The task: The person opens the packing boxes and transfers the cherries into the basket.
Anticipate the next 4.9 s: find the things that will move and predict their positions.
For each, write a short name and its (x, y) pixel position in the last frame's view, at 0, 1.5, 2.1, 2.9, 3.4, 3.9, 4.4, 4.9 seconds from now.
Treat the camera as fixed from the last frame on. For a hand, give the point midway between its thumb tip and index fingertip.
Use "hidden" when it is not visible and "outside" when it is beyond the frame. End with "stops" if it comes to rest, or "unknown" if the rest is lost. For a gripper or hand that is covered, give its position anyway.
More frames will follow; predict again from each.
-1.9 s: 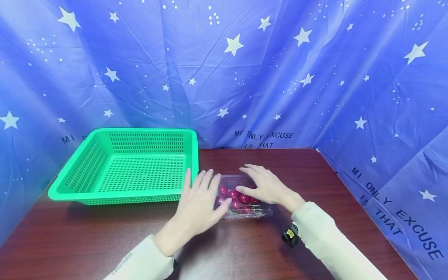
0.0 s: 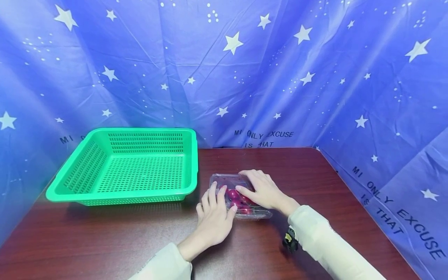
left hand: (236, 197) (233, 190) (226, 185) (231, 178) (238, 180) stops
right hand: (244, 182) (249, 182) (254, 186) (261, 195) (259, 201) (258, 205) stops

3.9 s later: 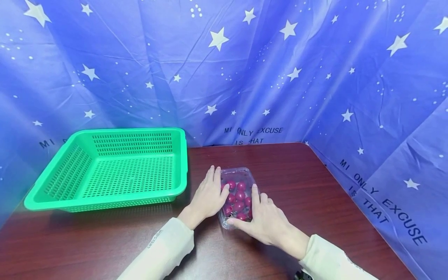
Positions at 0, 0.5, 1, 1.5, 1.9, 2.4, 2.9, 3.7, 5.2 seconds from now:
left hand: (229, 177) (230, 175) (230, 176) (230, 176) (229, 176) (225, 177) (221, 185) (221, 201) (224, 214)
right hand: (249, 202) (247, 204) (246, 203) (231, 209) stops

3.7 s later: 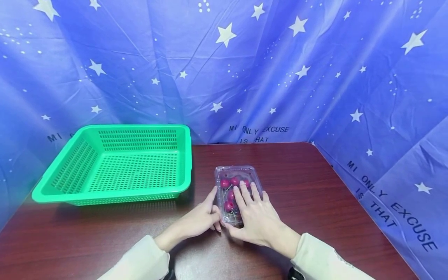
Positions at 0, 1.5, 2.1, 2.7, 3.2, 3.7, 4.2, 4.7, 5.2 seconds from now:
left hand: (225, 200) (228, 213) (227, 213) (227, 213) (228, 213) (228, 213) (231, 207) stops

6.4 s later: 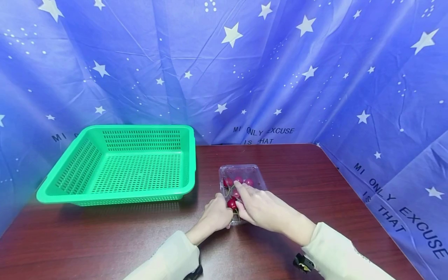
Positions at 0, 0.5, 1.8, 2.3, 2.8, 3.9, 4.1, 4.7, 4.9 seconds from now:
right hand: (242, 194) (244, 192) (288, 176) (299, 179) (310, 180) (308, 195) (307, 196) (304, 199) (303, 198)

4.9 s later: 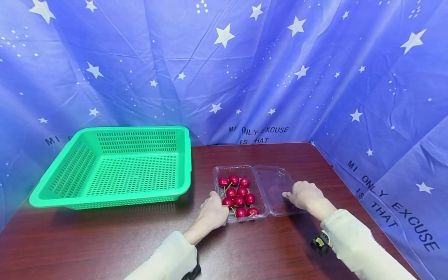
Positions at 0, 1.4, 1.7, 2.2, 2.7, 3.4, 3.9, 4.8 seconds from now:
right hand: (298, 196) (293, 185) (286, 179) (268, 180) (263, 185) stops

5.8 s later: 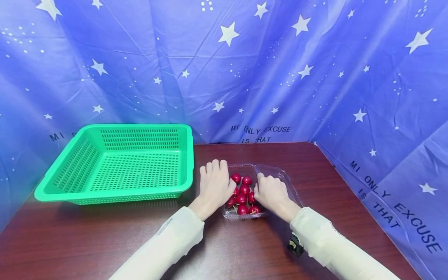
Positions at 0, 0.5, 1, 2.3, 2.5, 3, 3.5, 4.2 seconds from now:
left hand: (233, 175) (240, 176) (238, 177) (237, 185) (237, 186) (238, 187) (239, 185) (241, 182)

